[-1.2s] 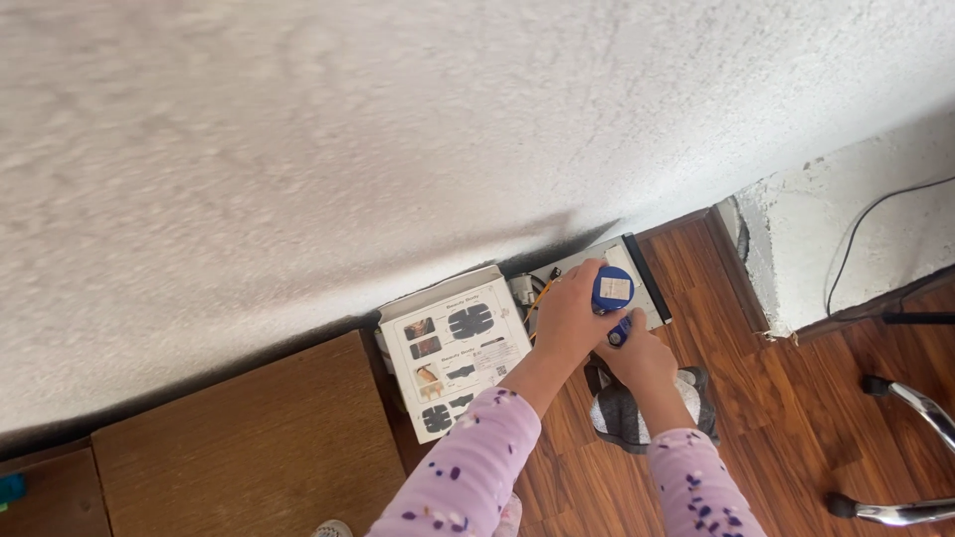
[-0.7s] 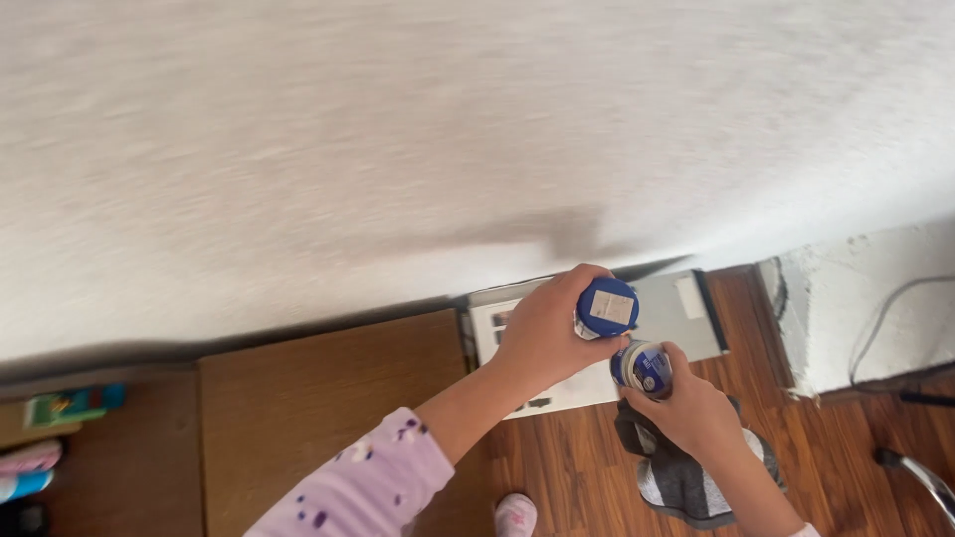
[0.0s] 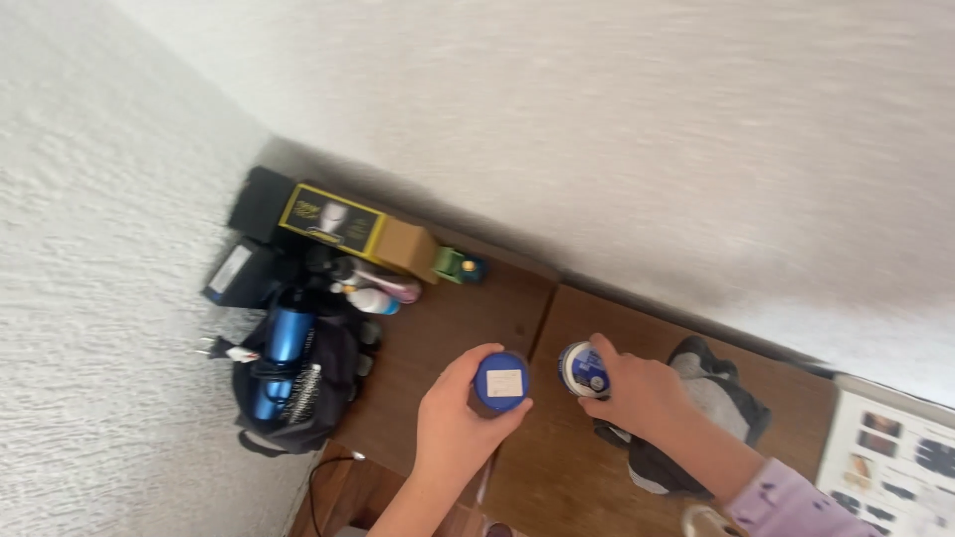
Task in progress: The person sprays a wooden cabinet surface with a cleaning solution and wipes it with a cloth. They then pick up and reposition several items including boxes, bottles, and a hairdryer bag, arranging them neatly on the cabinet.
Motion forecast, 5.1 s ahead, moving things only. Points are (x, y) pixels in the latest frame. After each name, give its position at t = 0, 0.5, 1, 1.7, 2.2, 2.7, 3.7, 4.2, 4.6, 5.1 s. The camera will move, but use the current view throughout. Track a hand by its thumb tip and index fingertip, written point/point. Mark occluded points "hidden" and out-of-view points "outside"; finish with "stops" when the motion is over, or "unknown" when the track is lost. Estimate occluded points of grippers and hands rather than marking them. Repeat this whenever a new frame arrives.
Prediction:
spray can with blue cap: (501, 382) (406, 353) (396, 358) (401, 367) (403, 363) (396, 369) (453, 300) (469, 262) (444, 256) (444, 256)
round white jar with blue label: (585, 370) (529, 379) (519, 375) stops
grey and black cloth: (686, 421) (610, 408) (563, 321) (552, 334) (561, 334) (562, 309) (601, 317) (598, 314) (586, 311) (597, 333)
small green box: (449, 264) (449, 264) (449, 264) (465, 269) (466, 280) (460, 269) (497, 283) (496, 281) (460, 261) (484, 275)
small teal bottle with gold cap: (472, 268) (472, 268) (472, 268) (494, 276) hidden hidden hidden hidden hidden (519, 288)
left hand: (527, 406)/(502, 352) (427, 371)/(400, 332) (415, 375)/(390, 335) (423, 389)/(396, 340) (425, 383)/(397, 336) (416, 390)/(389, 344) (467, 313)/(440, 275) (467, 281)/(454, 237) (473, 297)/(476, 284) (496, 315)/(481, 296)
right hand: (582, 403)/(596, 339) (524, 404)/(539, 354) (481, 311)/(483, 268) (476, 292)/(486, 272) (479, 303)/(488, 284) (499, 296)/(473, 279) (534, 309)/(526, 309) (528, 304)/(515, 301) (515, 296)/(504, 292) (533, 311)/(533, 305)

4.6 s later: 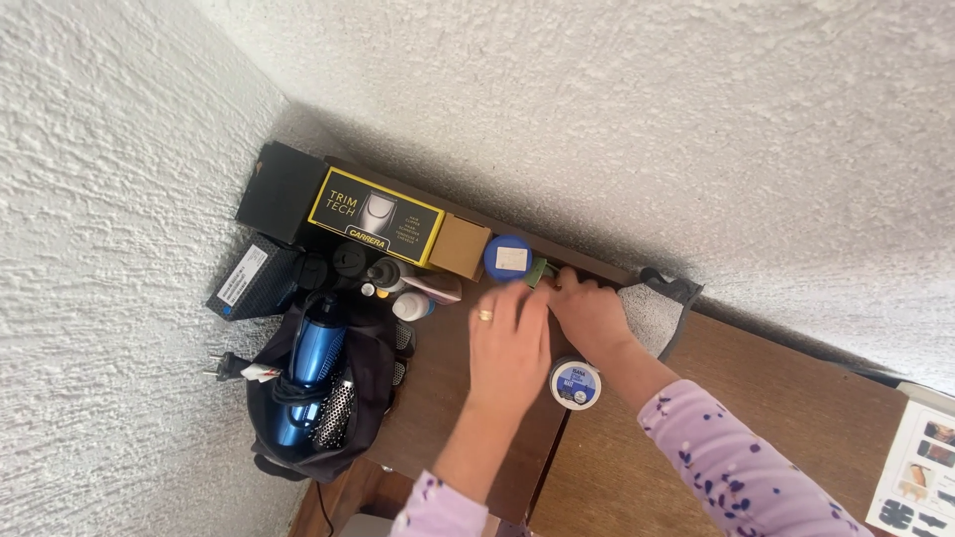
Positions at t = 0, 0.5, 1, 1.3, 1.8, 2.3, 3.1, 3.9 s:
round white jar with blue label: (575, 385) (575, 385) (575, 385) (580, 383) (495, 314) (485, 302) stops
grey and black cloth: (652, 315) (661, 339) (649, 342) (671, 374) (640, 453) (614, 528) outside outside
left hand: (538, 305)/(543, 291) (544, 315)/(522, 289) (548, 341)/(530, 308) (579, 416)/(584, 360) (503, 339)/(492, 310) (496, 343)/(491, 336) outside/(782, 526) outside
right hand: (565, 293)/(555, 289) (585, 310)/(585, 304) (571, 316)/(575, 316) (599, 326)/(602, 322) (599, 371)/(599, 355) (598, 442)/(592, 426) outside outside

